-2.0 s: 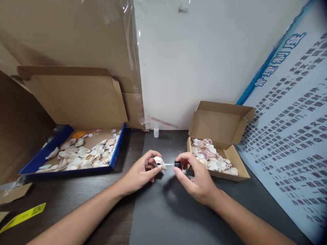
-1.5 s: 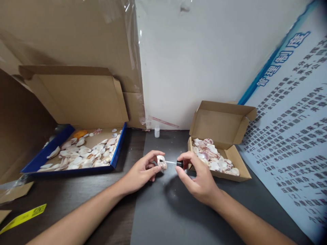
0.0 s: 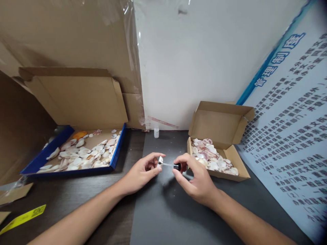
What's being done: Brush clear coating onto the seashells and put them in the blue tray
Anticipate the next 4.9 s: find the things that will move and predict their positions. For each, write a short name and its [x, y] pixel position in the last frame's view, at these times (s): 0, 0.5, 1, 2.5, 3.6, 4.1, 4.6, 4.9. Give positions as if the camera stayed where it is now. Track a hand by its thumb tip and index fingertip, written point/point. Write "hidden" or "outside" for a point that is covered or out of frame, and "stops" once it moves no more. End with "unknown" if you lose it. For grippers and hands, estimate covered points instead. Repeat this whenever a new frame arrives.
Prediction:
left hand: [163, 167]/[166, 158] [164, 167]/[165, 157] [164, 167]/[164, 158] [165, 170]/[165, 163] [163, 167]/[165, 161] [163, 165]/[160, 165] [162, 164]/[163, 158] [163, 165]/[161, 160]

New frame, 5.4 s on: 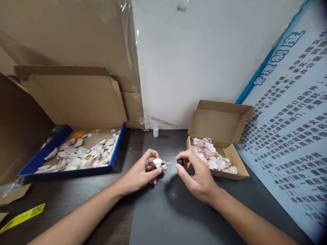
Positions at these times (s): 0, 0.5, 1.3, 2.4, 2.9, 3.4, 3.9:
left hand: [164, 169]/[158, 161] [166, 170]/[161, 163] [165, 169]/[159, 162] [163, 163]/[154, 162] [164, 164]/[160, 157] [164, 166]/[162, 157] [164, 167]/[164, 157]

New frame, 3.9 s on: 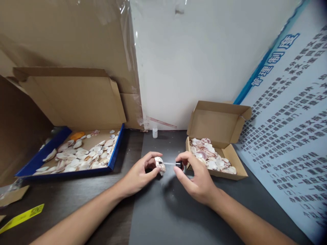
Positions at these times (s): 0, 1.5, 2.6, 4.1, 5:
left hand: [163, 168]/[163, 158] [161, 166]/[164, 157] [163, 168]/[163, 159] [163, 168]/[163, 160] [164, 169]/[158, 163]

